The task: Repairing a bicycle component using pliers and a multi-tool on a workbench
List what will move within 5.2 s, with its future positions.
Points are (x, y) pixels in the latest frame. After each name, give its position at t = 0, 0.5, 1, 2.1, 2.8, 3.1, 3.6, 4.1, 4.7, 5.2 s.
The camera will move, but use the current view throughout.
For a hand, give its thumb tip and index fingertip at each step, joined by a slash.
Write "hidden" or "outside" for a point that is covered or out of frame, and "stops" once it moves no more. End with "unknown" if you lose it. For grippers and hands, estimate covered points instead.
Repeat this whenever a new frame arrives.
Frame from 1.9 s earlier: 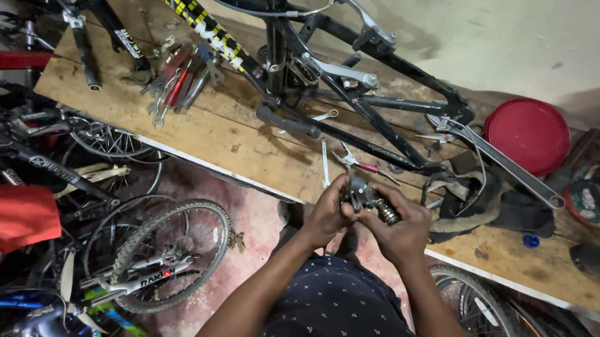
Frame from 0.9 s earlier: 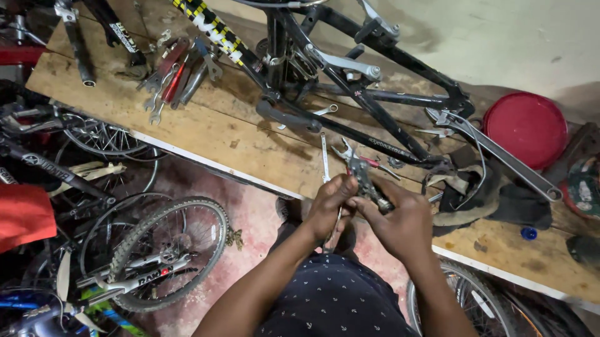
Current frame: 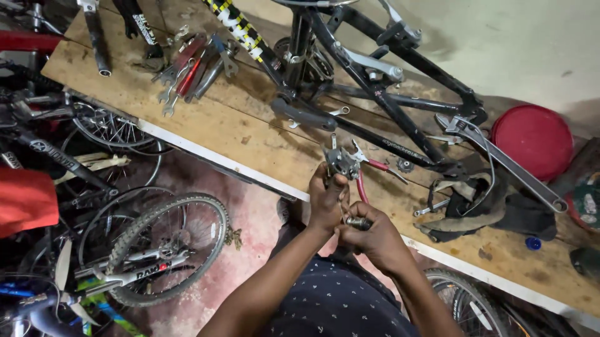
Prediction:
black and grey bicycle derailleur: (340, 166) (336, 168) (336, 167) (374, 176) (375, 175) (374, 175) (368, 176) (364, 171) (355, 169) (361, 173)
black folding multi-tool: (358, 223) (355, 227) (343, 230) (401, 219) (405, 214) (401, 211) (392, 207) (376, 219) (386, 227) (398, 219)
left hand: (342, 174)/(338, 180) (346, 178)/(327, 171) (317, 143)/(339, 163) (357, 157)/(367, 152) (359, 157)/(371, 159) (361, 153)/(370, 175) (357, 146)/(376, 172) (351, 150)/(370, 175) (336, 147)/(359, 169) (341, 153)/(358, 155)
right hand: (338, 230)/(347, 224) (340, 238)/(349, 235) (322, 236)/(339, 237) (386, 227)/(388, 208) (389, 220)/(385, 209) (384, 219)/(383, 201) (391, 220)/(376, 205) (370, 225)/(373, 208) (392, 229)/(367, 206) (377, 224)/(375, 211)

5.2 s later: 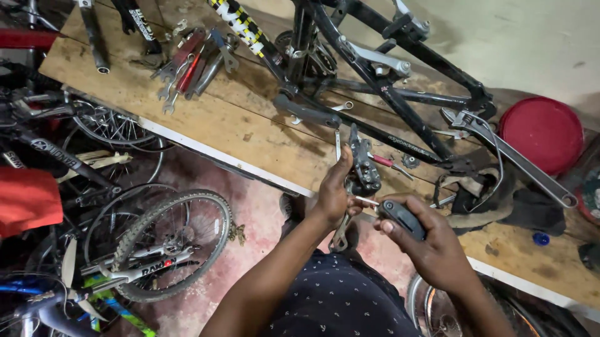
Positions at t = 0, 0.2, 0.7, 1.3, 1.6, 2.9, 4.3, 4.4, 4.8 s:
black folding multi-tool: (402, 219) (399, 215) (393, 208) (390, 203) (384, 204) (381, 213) (377, 215) (374, 215) (367, 200)
left hand: (343, 152)/(361, 153) (344, 154)/(357, 154) (345, 157)/(359, 161) (344, 158)/(351, 173) (339, 158)/(347, 174) (373, 175)/(357, 187) (362, 168)/(360, 185) (357, 170)/(356, 188) (361, 168)/(352, 186)
right hand: (381, 224)/(379, 211) (378, 219)/(378, 205) (374, 213)/(376, 199) (371, 209)/(374, 195) (367, 214)/(366, 189) (365, 227)/(377, 204) (361, 207)/(362, 202) (357, 210)/(363, 202) (353, 213)/(362, 195)

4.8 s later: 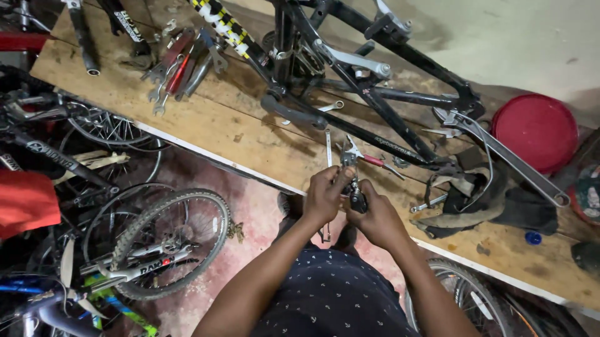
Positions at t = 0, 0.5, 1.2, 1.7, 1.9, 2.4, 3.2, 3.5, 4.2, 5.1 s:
black and grey bicycle derailleur: (348, 173) (347, 171) (353, 176) (299, 175) (305, 166) (317, 167) (314, 177) (310, 186) (320, 197) (316, 192)
black folding multi-tool: (358, 200) (355, 199) (361, 204) (413, 210) (386, 190) (373, 185) (382, 173) stops
left hand: (351, 168)/(344, 186) (353, 167)/(338, 189) (358, 172)/(356, 185) (296, 164)/(299, 176) (309, 154)/(308, 163) (322, 154)/(303, 171) (315, 169)/(309, 182) (308, 176)/(304, 179) (343, 209)/(338, 184) (333, 186)/(326, 176)
right hand: (345, 213)/(355, 195) (346, 206)/(357, 199) (354, 208)/(353, 196) (408, 219)/(402, 214) (380, 201)/(378, 182) (368, 203)/(368, 175) (327, 183)/(328, 179) (320, 188)/(321, 181) (344, 193)/(340, 185) (357, 191)/(363, 190)

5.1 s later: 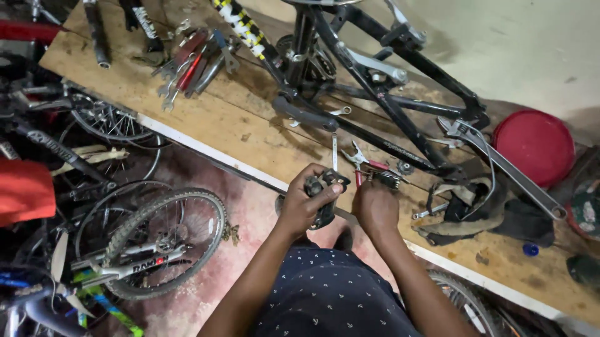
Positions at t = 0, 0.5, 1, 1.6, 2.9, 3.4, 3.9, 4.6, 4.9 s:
black and grey bicycle derailleur: (323, 192) (303, 170) (310, 151) (321, 157) (314, 155) (306, 158) (306, 156) (305, 154) (310, 152)
red-handled pliers: (363, 165) (355, 167) (355, 169) (377, 185) (371, 198) (369, 198) (367, 195) stops
left hand: (341, 187)/(334, 178) (318, 159)/(313, 161) (325, 145)/(324, 143) (326, 137)/(327, 148) (329, 147)/(318, 152) (315, 144)/(309, 149) (317, 138)/(313, 157) (311, 133)/(305, 154) (314, 131)/(308, 153)
right hand: (360, 196)/(365, 195) (364, 191)/(371, 184) (365, 191)/(370, 185) (380, 192)/(388, 204) (366, 214)/(378, 208) (358, 215)/(374, 219) (352, 213)/(375, 221) (359, 210)/(374, 195) (360, 208)/(381, 196)

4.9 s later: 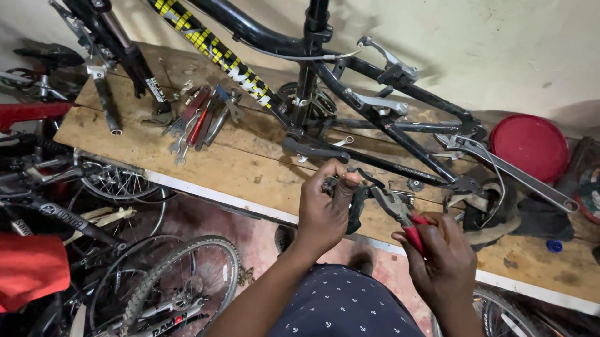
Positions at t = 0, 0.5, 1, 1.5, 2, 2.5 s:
black and grey bicycle derailleur: (349, 192) (355, 182) (356, 185) (353, 181) (352, 175) (357, 181)
red-handled pliers: (402, 218) (407, 220) (403, 225) (396, 224) (398, 217) (420, 212)
left hand: (352, 173)/(344, 192) (396, 198)/(364, 187) (390, 203)/(351, 183) (385, 197)/(346, 180) (383, 196)/(357, 177) (392, 200)/(354, 182)
right hand: (396, 235)/(414, 220) (393, 234)/(415, 226) (390, 239)/(399, 232) (396, 257)/(386, 239) (388, 230)/(397, 227) (425, 222)/(426, 187)

